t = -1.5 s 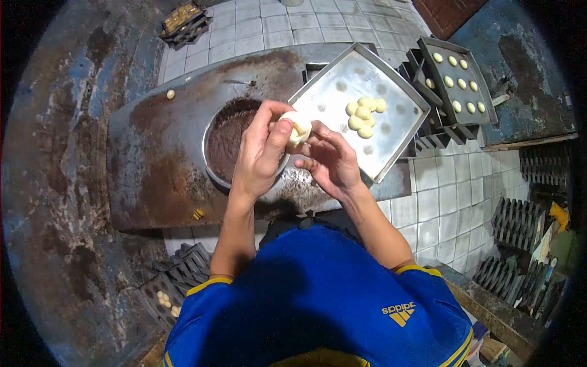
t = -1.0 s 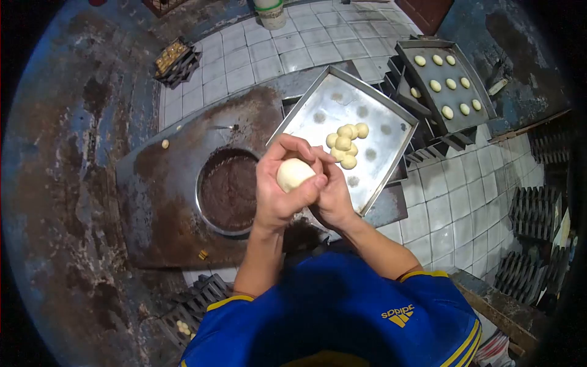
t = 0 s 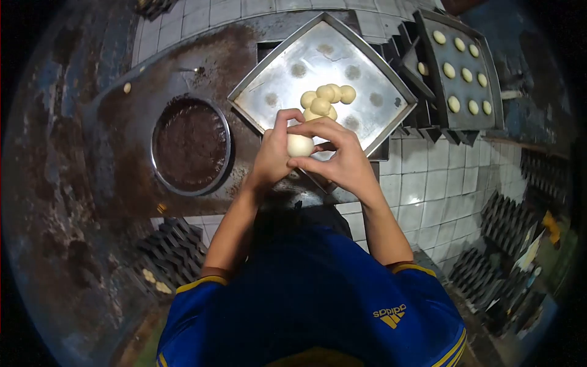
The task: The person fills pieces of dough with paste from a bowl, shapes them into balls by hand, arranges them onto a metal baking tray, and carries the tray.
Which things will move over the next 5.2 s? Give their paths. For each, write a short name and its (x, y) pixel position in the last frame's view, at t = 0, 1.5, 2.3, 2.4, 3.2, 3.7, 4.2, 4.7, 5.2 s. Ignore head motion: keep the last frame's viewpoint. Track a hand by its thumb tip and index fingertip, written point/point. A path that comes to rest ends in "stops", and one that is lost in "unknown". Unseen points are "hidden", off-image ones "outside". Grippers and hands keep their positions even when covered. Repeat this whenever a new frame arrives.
pale dough ball: (299, 144) (268, 97) stops
pale dough ball: (347, 94) (349, 105) (248, 141) (224, 152) (178, 209) (170, 213) (167, 206) (164, 195) (182, 203)
small metal spoon: hidden hidden hidden hidden (261, 197) (193, 178) (183, 190) (160, 202) (194, 202)
left hand: (314, 148)/(298, 116) (338, 117)/(340, 96) (200, 130)/(231, 133) (176, 145)/(207, 140) (176, 218)/(173, 211) (168, 218)/(167, 212) (167, 211)/(162, 203) (162, 203)/(157, 193) (178, 222)/(178, 209)
right hand: (297, 164)/(296, 131) (350, 108)/(350, 101) (223, 134)/(226, 136) (202, 140)/(206, 141) (259, 204)/(260, 195) (196, 181)/(193, 176) (185, 192)/(185, 191) (175, 218)/(156, 210) (178, 233)/(173, 200)

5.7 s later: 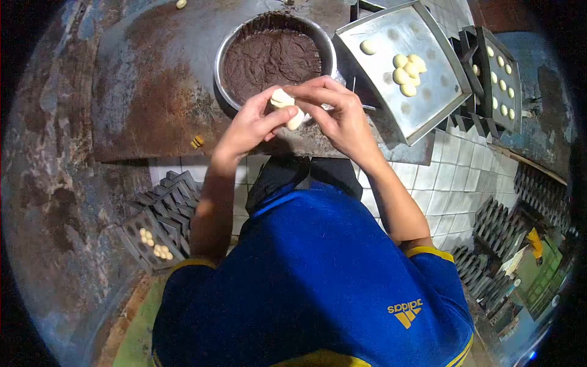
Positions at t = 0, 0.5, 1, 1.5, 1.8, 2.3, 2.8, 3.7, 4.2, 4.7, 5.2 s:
pale dough ball: (287, 108) (289, 96) (299, 84) (382, 71) (417, 86) (424, 101) (415, 103) (403, 108) stops
pale dough ball: (412, 70) (412, 70) (412, 70) (412, 70) (412, 70) (412, 70) (412, 70) (437, 69) (426, 66) (376, 94) (246, 117)
small metal spoon: (320, 131) (339, 140) (339, 140) (339, 140) hidden hidden hidden hidden hidden hidden (330, 140)
left hand: (296, 114)/(298, 101) (271, 99)/(290, 85) (296, 70)/(303, 63) (446, 81)/(430, 42) (483, 88)/(463, 29) (437, 104)/(436, 77) (385, 108)/(377, 78) (425, 86)/(419, 78) (423, 41)/(427, 54) (379, 82)/(376, 67) (251, 122)/(241, 113)
right hand: (298, 108)/(292, 91) (297, 101)/(297, 84) (311, 90)/(310, 64) (400, 71)/(403, 51) (459, 90)/(448, 69) (445, 104)/(446, 85) (399, 115)/(402, 93) (444, 64)/(438, 63) (437, 70)/(437, 61) (393, 60)/(378, 65) (336, 142)/(340, 134)

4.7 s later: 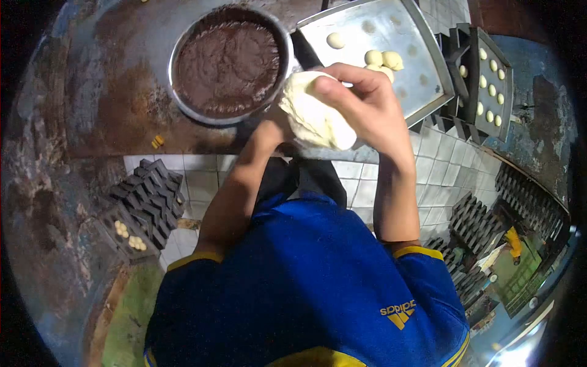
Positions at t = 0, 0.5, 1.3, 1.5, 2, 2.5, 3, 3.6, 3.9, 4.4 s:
pale dough ball: (316, 110) (194, 123) (172, 139) (169, 139) (177, 139) (175, 140) (180, 129) (197, 118) (236, 138) (282, 123)
small metal spoon: hidden (285, 142) (247, 99) (241, 107) (231, 105) (235, 103) (177, 126) (292, 145) hidden hidden
left hand: (321, 95)/(321, 75) (197, 131)/(188, 120) (180, 142)/(172, 132) (181, 140)/(173, 131) (189, 145)/(179, 135) (188, 145)/(177, 135) (190, 133)/(179, 123) (205, 125)/(201, 113) (242, 157)/(247, 131) (288, 126)/(294, 113)
right hand: (317, 84)/(305, 86) (291, 144)/(295, 137) (259, 100)/(254, 97) (252, 99)/(247, 94) (243, 103)/(236, 97) (244, 108)/(239, 99) (203, 135)/(177, 124) (289, 141)/(290, 132) (225, 166)/(215, 126) (285, 156)/(284, 102)

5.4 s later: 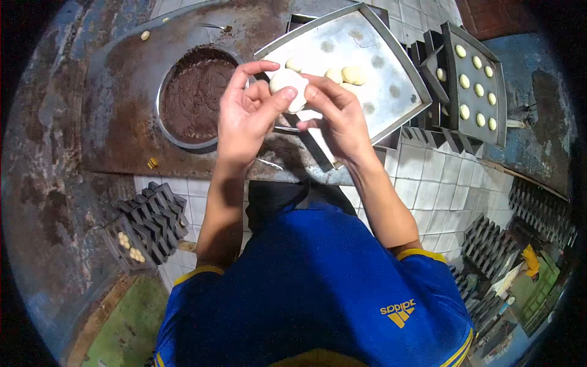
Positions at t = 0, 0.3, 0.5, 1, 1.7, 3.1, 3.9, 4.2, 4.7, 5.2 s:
pale dough ball: (288, 90) (328, 91) (329, 91) (307, 89) (396, 90) stops
pale dough ball: (350, 74) (350, 74) (350, 74) (350, 74) (350, 74) (288, 91) (207, 140) (167, 157) stops
small metal spoon: (269, 163) (269, 163) (269, 163) (269, 163) (269, 163) hidden (261, 148) (249, 159) (229, 121) (222, 124)
left hand: (289, 89)/(278, 73) (365, 98)/(359, 68) (365, 102)/(354, 57) (324, 88)/(317, 55) (325, 116)/(320, 82) (246, 56)/(276, 69) (199, 148)/(193, 134) (165, 165)/(158, 155) stops
right hand: (304, 93)/(295, 82) (333, 87)/(331, 68) (356, 103)/(342, 73) (341, 106)/(341, 73) (391, 90)/(403, 78) (270, 89)/(278, 78) (245, 149)/(256, 148) (237, 159)/(233, 150) (222, 118)/(222, 115) (219, 117)/(216, 112)

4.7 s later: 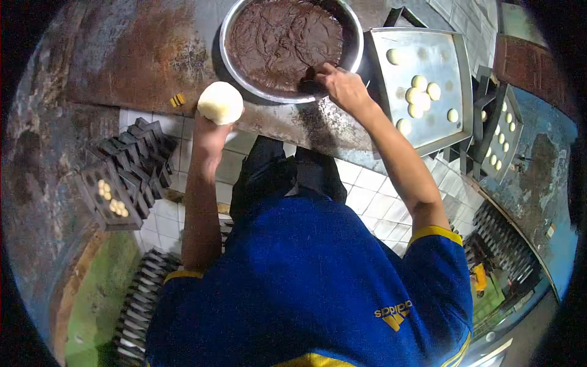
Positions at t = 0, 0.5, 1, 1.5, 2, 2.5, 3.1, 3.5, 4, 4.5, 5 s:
pale dough ball: (220, 103) (220, 103) (240, 99) (246, 92) (293, 110) (310, 109) (371, 108) (416, 126) (470, 141) (482, 154) (467, 140)
small metal spoon: (314, 81) (308, 82) (286, 94) (272, 99) hidden hidden (333, 140) stops
left hand: (235, 113)/(225, 97) (237, 113)/(226, 97) (258, 107)/(244, 88) (261, 103)/(253, 83) (303, 133)/(306, 114) (317, 127)/(320, 107) (384, 121)/(383, 107) (432, 119)/(427, 114) (498, 171)/(503, 141) (499, 173)/(506, 141) (464, 155)/(481, 130)
right hand: (325, 80)/(321, 75) (327, 79)/(319, 70) (304, 97)/(294, 92) (302, 134)/(288, 110) (304, 142)/(320, 94) (339, 126)/(335, 101) (407, 126)/(405, 111) (438, 140)/(444, 114) (474, 151)/(474, 134) (474, 190)/(476, 179) (476, 152)/(478, 141)

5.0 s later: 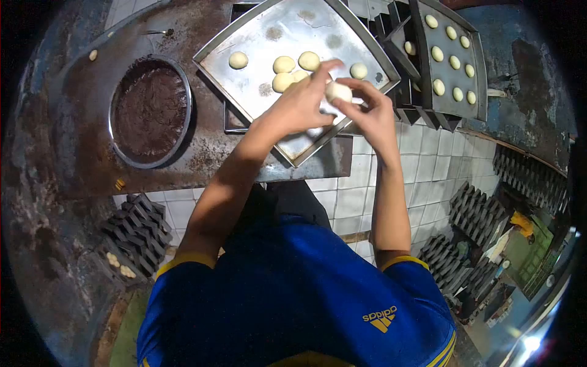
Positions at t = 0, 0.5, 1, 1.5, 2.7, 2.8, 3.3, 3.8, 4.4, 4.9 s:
pale dough ball: (338, 93) (323, 83) (326, 93) stops
pale dough ball: (309, 61) (309, 61) (306, 62) (201, 89) (131, 182) (130, 181) (127, 181) (130, 166) (138, 163) (135, 186)
small metal spoon: (227, 170) (227, 170) (227, 170) hidden (165, 151) (159, 141) (166, 143) (100, 178) (196, 176) (196, 176)
left hand: (332, 117)/(336, 66) (206, 162)/(176, 139) (203, 124)/(199, 111) (143, 83)/(184, 89) (131, 184)/(125, 177) (129, 182)/(122, 176) (124, 182)/(122, 176) (126, 168)/(122, 164) (134, 176)/(135, 165) (137, 203)/(140, 179)
right hand: (337, 102)/(340, 84) (314, 88)/(327, 73) (305, 61)/(307, 56) (172, 89)/(183, 83) (171, 152)/(164, 146) (166, 138)/(160, 134) (170, 134)/(173, 130) (121, 182)/(105, 176) (183, 182)/(183, 161) (117, 211)/(108, 195)

